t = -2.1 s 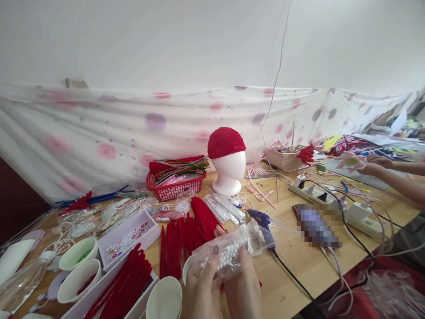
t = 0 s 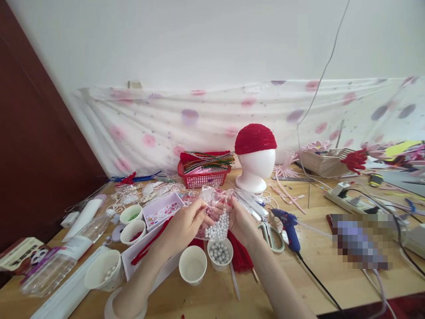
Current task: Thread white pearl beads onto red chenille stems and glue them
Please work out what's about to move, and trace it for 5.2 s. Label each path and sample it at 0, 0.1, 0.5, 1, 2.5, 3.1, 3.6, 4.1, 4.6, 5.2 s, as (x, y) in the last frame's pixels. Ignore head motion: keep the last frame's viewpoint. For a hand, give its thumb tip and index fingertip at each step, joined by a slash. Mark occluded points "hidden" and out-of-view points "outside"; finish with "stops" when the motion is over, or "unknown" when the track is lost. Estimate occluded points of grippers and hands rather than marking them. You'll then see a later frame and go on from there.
clear plastic bead bag: (215, 215) (214, 213) (214, 210) (208, 218) (197, 225) (191, 228) (192, 229) (187, 230) (190, 222) (197, 214)
left hand: (208, 208)/(207, 216) (208, 203)/(209, 209) (209, 206)/(208, 211) (196, 237)/(205, 243) (186, 253)/(195, 248) (180, 265)/(182, 263) (177, 262)/(180, 260) (173, 262)/(176, 262) (175, 263)/(175, 254) (185, 245)/(182, 240)
right hand: (227, 194)/(223, 199) (226, 195)/(220, 201) (220, 202)/(213, 209) (217, 209)/(217, 223) (204, 213)/(212, 227) (193, 215)/(207, 231) (209, 222)/(206, 226) (208, 223)/(209, 234) (202, 232)/(206, 231) (209, 225)/(215, 224)

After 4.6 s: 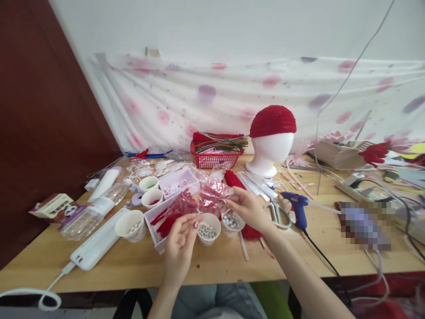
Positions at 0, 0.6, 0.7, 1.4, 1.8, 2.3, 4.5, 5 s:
clear plastic bead bag: (205, 196) (211, 189) (212, 186) (214, 185) (211, 186) (212, 185) outside outside
left hand: (196, 223)/(194, 218) (204, 211)/(200, 208) (203, 214)/(200, 207) (207, 217)/(200, 202) (211, 218)/(203, 202) (214, 220)/(202, 199) (218, 235)/(204, 214) (218, 233)/(200, 214)
right hand: (221, 201)/(224, 201) (231, 194)/(233, 195) (232, 194)/(234, 195) (233, 193)/(234, 193) (230, 192)/(232, 193) (230, 190)/(231, 193) unknown

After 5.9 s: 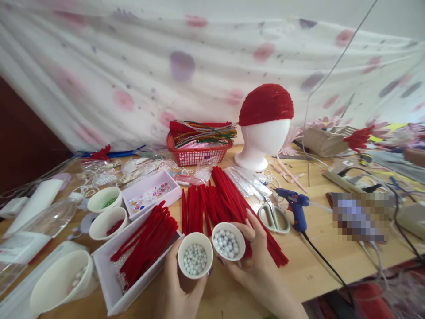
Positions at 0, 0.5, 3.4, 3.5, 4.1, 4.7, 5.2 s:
white paper cup: (195, 256) (199, 263) (228, 270) stops
red chenille stem: hidden hidden (258, 301) (265, 278) (284, 276) (282, 280) (275, 282)
right hand: (228, 254)/(247, 213) (272, 218)/(268, 222) (266, 306)/outside (275, 280)/(262, 294) (280, 252)/(268, 254) (275, 253)/(265, 257) (267, 258)/(256, 271)

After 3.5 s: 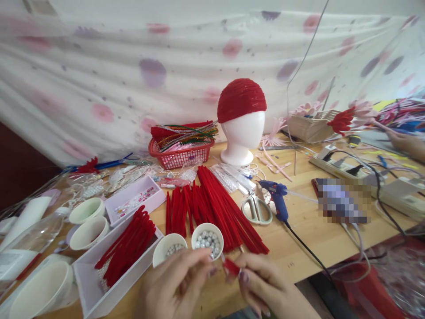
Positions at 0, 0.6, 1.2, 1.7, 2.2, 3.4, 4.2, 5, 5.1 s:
red chenille stem: (232, 268) (256, 264) (254, 268) (246, 270) (234, 264) (245, 240) (234, 233) (232, 235) (232, 238)
white pearl bead: hidden hidden hidden hidden hidden hidden (202, 238) (188, 228) (192, 230)
right hand: (238, 268)/(231, 283) (249, 242)/(244, 244) (245, 242)/(241, 248) (236, 248)/(231, 262) (229, 253)/(225, 268) (226, 238)/(219, 231) (203, 241)/(207, 238) (218, 232)/(215, 235) (215, 235)/(216, 244)

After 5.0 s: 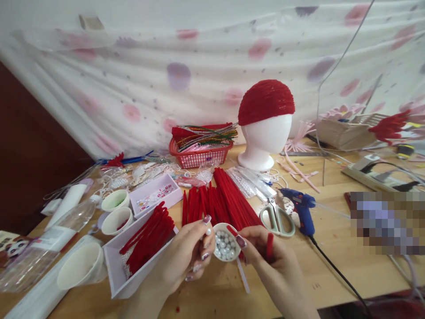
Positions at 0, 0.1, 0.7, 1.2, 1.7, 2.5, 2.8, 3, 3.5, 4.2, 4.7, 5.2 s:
red chenille stem: (252, 245) (253, 248) (246, 252) (251, 257) (240, 265) (231, 269) (218, 282) (213, 288) (216, 293) (225, 294) (229, 282) (232, 271)
white pearl bead: (209, 231) (212, 233) (218, 236) hidden hidden (217, 262) (203, 278) (198, 281) (202, 282) (210, 284) (215, 270) (218, 262)
white pearl bead: hidden hidden hidden hidden hidden (212, 248) (197, 238) (199, 247) (201, 251) hidden hidden hidden
left hand: (214, 219)/(207, 245) (218, 219)/(209, 247) (222, 221)/(214, 247) (226, 228)/(217, 254) (220, 230)/(213, 257) (204, 227)/(203, 230) (201, 226)/(203, 233) (207, 233)/(209, 242) (207, 234)/(206, 249) (218, 248)/(216, 247) (227, 252)/(227, 250) (232, 249)/(234, 242)
right hand: (239, 239)/(234, 242) (236, 242)/(235, 251) (229, 245)/(232, 256) (228, 246)/(229, 258) (242, 243)/(232, 245) (233, 265)/(224, 268) (215, 266)/(214, 276) (211, 264)/(212, 276) (213, 266)/(212, 277) (221, 268)/(220, 275) (229, 260)/(222, 264) (234, 255)/(223, 262)

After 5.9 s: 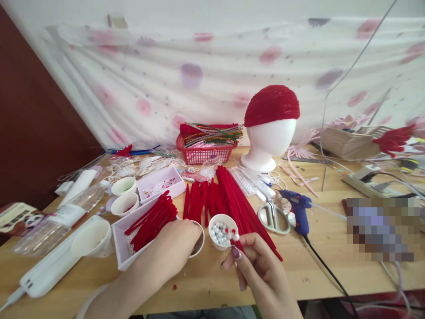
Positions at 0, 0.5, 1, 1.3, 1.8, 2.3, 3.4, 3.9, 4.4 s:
red chenille stem: (239, 248) (231, 248) (230, 247) (235, 249) (233, 248) (237, 252) hidden (232, 246) (232, 248)
white pearl bead: (227, 243) (219, 239) (220, 237) (219, 236) (214, 235) (216, 240) hidden (211, 239) (210, 240)
white pearl bead: (236, 237) (227, 238) (227, 236) (235, 235) (232, 235) (235, 240) hidden (228, 235) (227, 235)
right hand: (237, 244)/(234, 248) (228, 246)/(223, 250) (228, 244)/(224, 250) (227, 243)/(227, 252) (224, 240)/(225, 252) (223, 243)/(224, 258) unknown

